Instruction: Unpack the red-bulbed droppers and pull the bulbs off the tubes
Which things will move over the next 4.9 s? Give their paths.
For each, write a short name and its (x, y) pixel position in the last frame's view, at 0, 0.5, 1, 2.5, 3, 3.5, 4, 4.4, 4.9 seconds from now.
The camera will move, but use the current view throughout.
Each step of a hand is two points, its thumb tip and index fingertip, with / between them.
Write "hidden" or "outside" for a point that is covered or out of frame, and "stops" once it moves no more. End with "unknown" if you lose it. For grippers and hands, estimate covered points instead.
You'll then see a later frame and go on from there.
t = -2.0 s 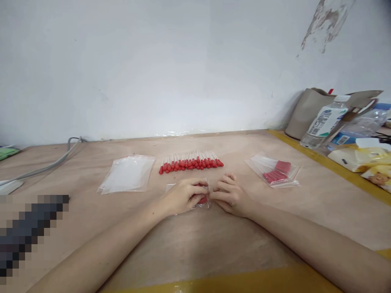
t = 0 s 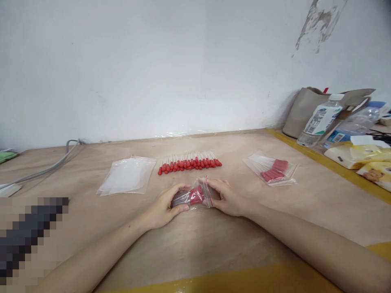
bunch of red-bulbed droppers: hidden hidden (203, 194) (248, 153) (218, 156) (220, 160) stops
right hand: (204, 203)/(198, 181) (203, 203)/(197, 193) (206, 202)/(205, 198) (254, 154)/(249, 152) (223, 159)/(218, 155) (220, 166)/(218, 156) (219, 168)/(224, 152) (210, 197)/(207, 193) (206, 199)/(207, 197)

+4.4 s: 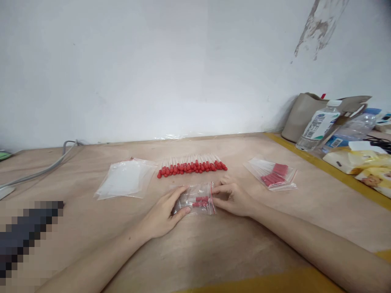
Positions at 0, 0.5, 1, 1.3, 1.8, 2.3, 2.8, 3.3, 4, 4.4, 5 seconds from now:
clear zip bag: (195, 199) (195, 202) (193, 202) (190, 203) (188, 204) (190, 207) (184, 207) (125, 174) (126, 177) stops
clear zip bag: (271, 169) (271, 169) (271, 169) (271, 169) (271, 169) (269, 170) (267, 157) (191, 199) (190, 203) (194, 202) (196, 200)
bunch of red-bulbed droppers: (197, 202) (203, 201) (225, 178) (232, 151) (211, 162) hidden hidden hidden hidden hidden hidden
left hand: (188, 208)/(190, 188) (188, 211)/(191, 192) (185, 209)/(197, 199) (190, 231)/(205, 216) (193, 236)/(206, 216) (184, 200)/(192, 192) (177, 197)/(172, 201) (121, 174)/(114, 172) unknown
right hand: (211, 202)/(208, 198) (207, 205)/(208, 203) (235, 168)/(230, 165) (240, 150)/(240, 145) (212, 166)/(208, 163) (259, 165)/(264, 165) (270, 156)/(271, 158) (200, 202)/(199, 209) (218, 189)/(215, 190) (216, 193)/(215, 193) (214, 199)/(213, 203)

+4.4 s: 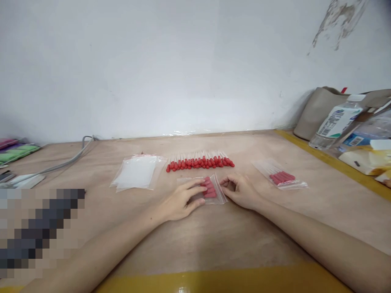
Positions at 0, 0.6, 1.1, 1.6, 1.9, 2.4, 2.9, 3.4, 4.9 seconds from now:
bunch of red-bulbed droppers: hidden hidden hidden hidden hidden hidden (207, 192) (213, 187) (230, 147)
left hand: (203, 200)/(209, 191) (209, 191)/(219, 188) (214, 194)/(210, 196) (205, 183)/(209, 182) (203, 186)/(208, 175) (197, 199)/(199, 182) (198, 200)/(201, 187) (198, 200)/(201, 187) (197, 200)/(201, 190)
right hand: (222, 187)/(221, 187) (220, 193)/(219, 196) (222, 192)/(219, 197) (221, 191)/(217, 191) (216, 196)/(212, 192) (210, 196)/(210, 187) (211, 198)/(211, 190) (219, 191)/(218, 185) (232, 153)/(230, 147)

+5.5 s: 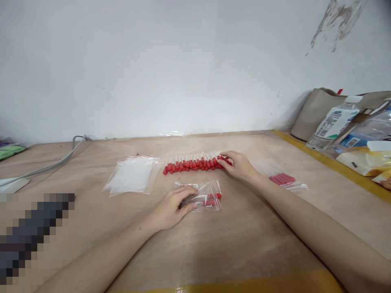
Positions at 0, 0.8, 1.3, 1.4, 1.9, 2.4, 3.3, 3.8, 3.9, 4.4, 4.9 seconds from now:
clear zip bag: (199, 196) (200, 197) (200, 196) (200, 196) (203, 197) (203, 198) (199, 194) (186, 211) (185, 211) (180, 209) (180, 208)
bunch of red-bulbed droppers: (206, 199) (206, 199) (206, 199) (208, 200) (206, 202) (209, 200) (230, 189) (251, 145) (240, 142) (192, 160) hidden
left hand: (196, 204)/(200, 194) (197, 204)/(201, 194) (197, 203)/(200, 191) (197, 204)/(200, 193) (199, 208)/(203, 194) (199, 212)/(204, 194) (196, 208)/(194, 196) (196, 215)/(206, 196) (196, 213)/(206, 194) (197, 205)/(198, 187) (187, 192)/(191, 181)
right hand: (220, 160)/(219, 156) (212, 157)/(210, 156) (228, 184)/(228, 184) (225, 194)/(224, 193) (216, 199)/(214, 199) (218, 206)/(216, 199) (237, 190)/(232, 183) (260, 146)/(256, 140) (247, 146)/(244, 139) (191, 162)/(188, 156) (247, 176)/(249, 170)

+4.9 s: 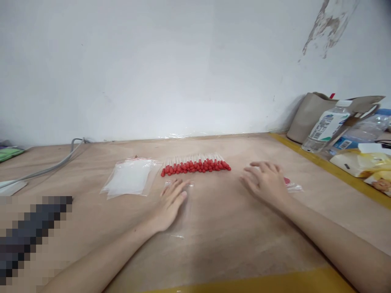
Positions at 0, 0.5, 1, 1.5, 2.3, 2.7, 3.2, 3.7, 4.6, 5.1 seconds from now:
clear zip bag: (178, 209) (176, 206) (136, 177) stops
clear zip bag: (284, 181) (274, 177) (231, 187) (197, 201) (184, 203) (185, 202) (186, 210) (187, 212) (202, 198) (209, 195)
left hand: (184, 193)/(189, 183) (175, 190)/(167, 181) (136, 166)/(122, 160) (185, 198)/(190, 190) (197, 195)/(209, 193) (197, 195)/(208, 196) (201, 197)/(205, 199) (200, 199)/(199, 205) (189, 196)/(188, 190) (197, 197)/(197, 191)
right hand: (243, 178)/(245, 172) (269, 177)/(270, 172) (239, 193)/(223, 181) (205, 188)/(202, 188) (212, 198)/(205, 201) (206, 202)/(206, 203) (209, 200)/(208, 202) (211, 197)/(210, 202) (215, 198)/(213, 188) (218, 198)/(217, 188)

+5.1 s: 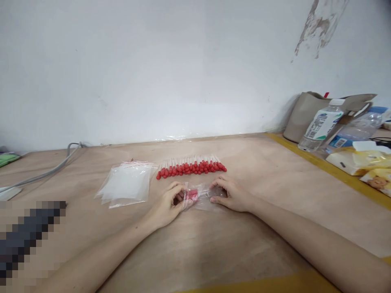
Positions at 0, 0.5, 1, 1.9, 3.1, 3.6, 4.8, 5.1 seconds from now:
clear zip bag: (202, 198) (201, 199) (198, 200) (197, 199) (202, 197) (199, 200) (194, 198) (194, 198)
bunch of red-bulbed droppers: (195, 195) (189, 195) (172, 189) (174, 165) hidden hidden hidden hidden
bunch of red-bulbed droppers: hidden hidden (195, 199) (195, 199) (192, 196) (190, 198) (170, 189) (126, 169)
left hand: (191, 200)/(192, 194) (188, 198)/(185, 194) (169, 190)/(169, 186) (176, 165)/(178, 165) (189, 202)/(194, 194) (186, 205)/(190, 197) (167, 188)/(169, 185) (126, 171)/(128, 165)
right hand: (213, 200)/(212, 191) (212, 200)/(210, 191) (212, 200)/(211, 191) (213, 200)/(210, 192) (211, 202)/(209, 192) (210, 210)/(206, 192) stops

